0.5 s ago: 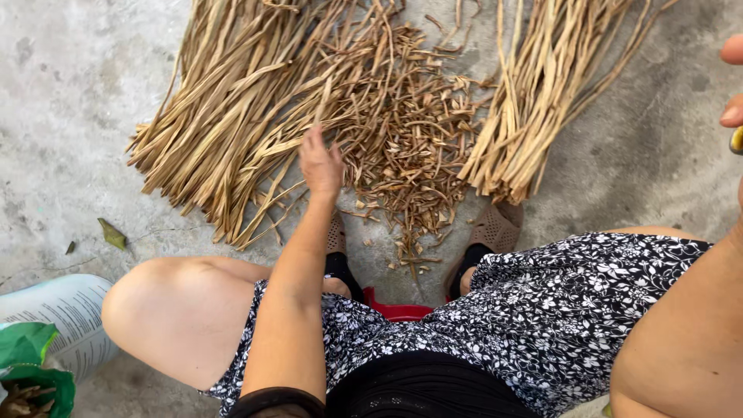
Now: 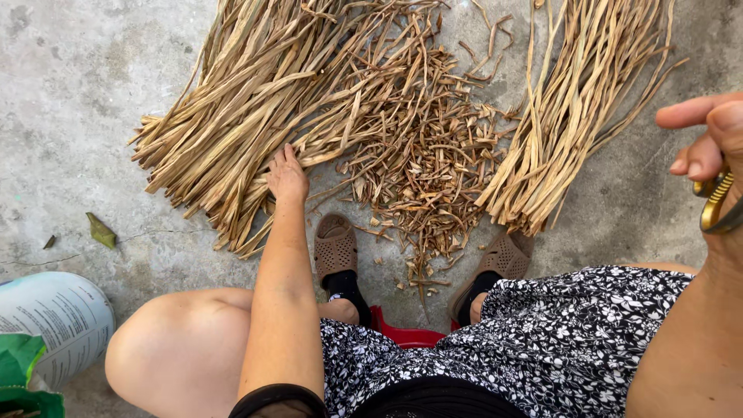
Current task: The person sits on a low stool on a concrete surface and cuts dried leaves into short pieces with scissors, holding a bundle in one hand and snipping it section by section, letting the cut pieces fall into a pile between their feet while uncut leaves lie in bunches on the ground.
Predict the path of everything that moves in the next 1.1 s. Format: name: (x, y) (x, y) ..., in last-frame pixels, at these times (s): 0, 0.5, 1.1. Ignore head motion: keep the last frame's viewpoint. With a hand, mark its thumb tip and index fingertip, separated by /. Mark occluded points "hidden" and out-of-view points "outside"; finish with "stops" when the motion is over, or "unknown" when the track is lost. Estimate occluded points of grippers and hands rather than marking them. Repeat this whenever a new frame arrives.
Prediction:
scissors with brass spring: (722, 200) (731, 128) outside
small bunch of dried leaves: (325, 137) (317, 136) (257, 69)
left hand: (297, 154)/(286, 124) (320, 155)/(301, 136) (256, 55)/(256, 61)
right hand: (726, 115)/(716, 109) (701, 84)/(719, 54) outside

